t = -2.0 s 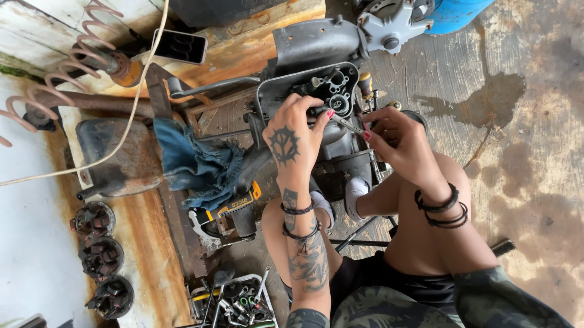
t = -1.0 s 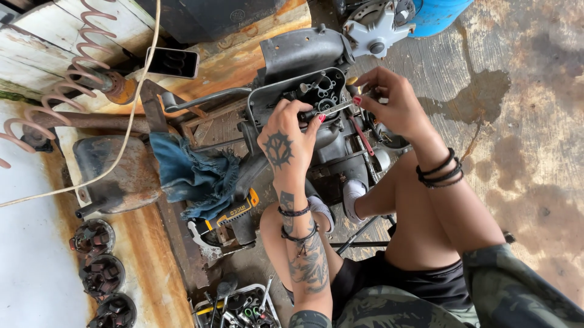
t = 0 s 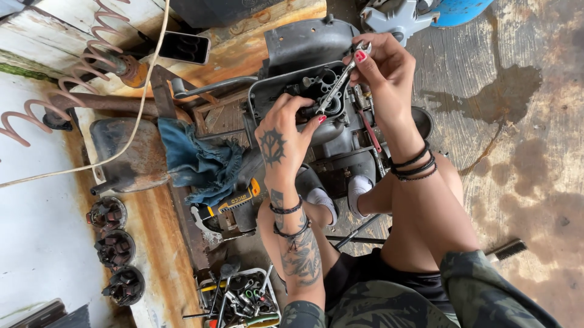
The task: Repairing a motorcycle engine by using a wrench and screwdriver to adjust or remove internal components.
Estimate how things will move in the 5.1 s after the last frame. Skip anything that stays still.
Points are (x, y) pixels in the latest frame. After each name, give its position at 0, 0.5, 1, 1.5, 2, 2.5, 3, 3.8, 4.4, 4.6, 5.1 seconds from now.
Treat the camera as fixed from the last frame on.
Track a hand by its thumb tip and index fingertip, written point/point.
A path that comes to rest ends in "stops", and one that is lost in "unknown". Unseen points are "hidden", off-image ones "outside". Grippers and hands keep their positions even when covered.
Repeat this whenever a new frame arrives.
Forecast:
silver combination wrench: (341, 80) (357, 83) (347, 91) (348, 104) (343, 94) (333, 77) (344, 95) (366, 92) (350, 131) (351, 134) (350, 138)
left hand: (321, 117)/(311, 104) (320, 123)/(312, 106) (325, 118)/(312, 106) (319, 117)/(314, 107) (320, 118)/(312, 107) (322, 118)/(311, 108) (327, 124)/(317, 103) (330, 106)/(322, 103) (315, 116)/(310, 103) stops
right hand: (356, 51)/(355, 44) (381, 56)/(381, 52) (368, 66)/(372, 65) (363, 94)/(374, 102) (355, 79)/(359, 67) (333, 54)/(343, 43) (346, 85)/(350, 87) (364, 109)/(356, 104) (353, 133)/(349, 126) (349, 136)/(348, 130) (346, 135)/(344, 127)

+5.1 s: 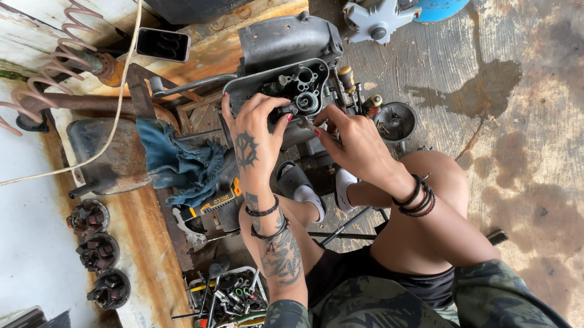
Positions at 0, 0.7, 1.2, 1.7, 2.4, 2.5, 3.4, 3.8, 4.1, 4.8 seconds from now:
silver combination wrench: (326, 137) (319, 131) (316, 130) (313, 149) (278, 147) (280, 144) (278, 142) (286, 146) (299, 147) (309, 145)
left hand: (289, 115)/(287, 104) (287, 114)/(288, 104) (285, 114)/(287, 105) (280, 104)/(283, 99) (284, 145)/(276, 127) (287, 150)/(281, 128) (279, 136)/(281, 118) (285, 138)/(281, 112) (297, 139)/(284, 110) (307, 136)/(289, 106)
right hand: (322, 134)/(320, 126) (321, 130)/(317, 120) (315, 121)/(317, 121) (304, 124)/(304, 132) (290, 125)/(290, 137) (290, 124)/(291, 136) (289, 123)/(286, 136) (290, 124)/(292, 143) (297, 123)/(299, 141) (304, 163)/(306, 178)

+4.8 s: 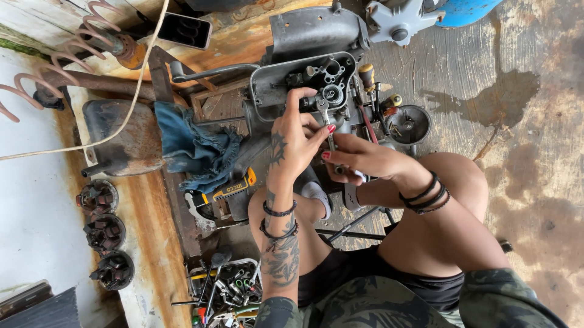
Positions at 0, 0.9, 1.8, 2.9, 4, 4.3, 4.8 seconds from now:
silver combination wrench: (330, 137) (333, 107) (287, 90) (290, 82) (332, 125) (346, 117) (280, 123)
left hand: (329, 127)/(314, 95) (337, 106)/(333, 104) (303, 90)/(289, 91) (301, 83)/(293, 83) (341, 120)/(332, 121) (351, 114)/(344, 116) (284, 124)/(289, 106)
right hand: (324, 154)/(325, 169) (350, 110)/(338, 131) (378, 84)/(372, 79) (366, 86)/(362, 85) (361, 92)/(357, 83) (365, 92)/(358, 87) (343, 112)/(341, 86)

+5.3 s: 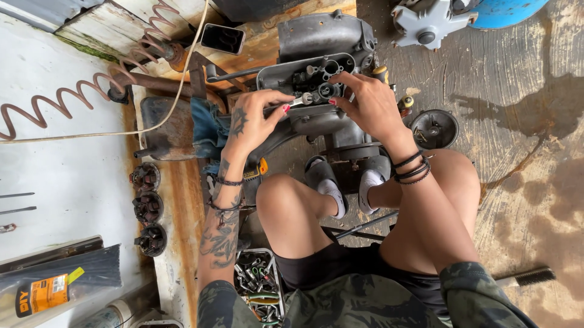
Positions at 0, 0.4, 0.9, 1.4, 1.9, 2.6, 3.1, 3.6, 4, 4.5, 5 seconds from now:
silver combination wrench: (283, 106) (287, 89) (299, 113) (341, 119) (275, 86) (293, 77) (293, 76) (287, 98) (304, 126) (334, 116) (308, 106)
left hand: (287, 105)/(295, 98) (295, 92)/(301, 86) (303, 115)/(304, 108) (346, 113)/(337, 111) (284, 88)/(288, 86) (302, 83)/(300, 82) (303, 83)/(298, 83) (297, 97)/(298, 98) (314, 117)/(309, 115) (341, 105)/(337, 113) (325, 103)/(327, 96)

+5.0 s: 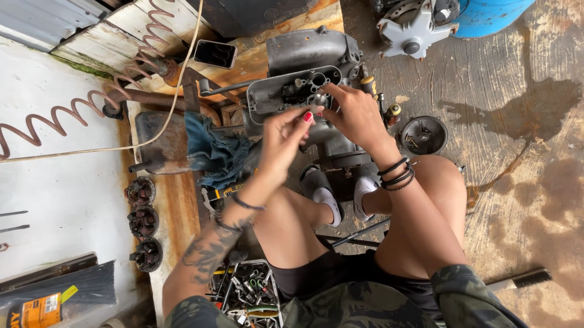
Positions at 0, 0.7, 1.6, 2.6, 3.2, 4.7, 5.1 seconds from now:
silver combination wrench: (297, 118) (280, 96) (277, 100) (289, 130) (259, 77) (279, 101) (280, 102)
left hand: (312, 116)/(315, 109) (287, 100)/(289, 97) (285, 106)/(286, 104) (302, 128)/(290, 110) (262, 74)/(275, 70) (293, 102)/(282, 104) (293, 101)/(283, 106)
right hand: (322, 112)/(322, 94) (319, 113)/(320, 96) (319, 113)/(319, 95) (316, 110)/(314, 89) (299, 112)/(303, 100) (301, 110)/(305, 104) (302, 114)/(300, 106)

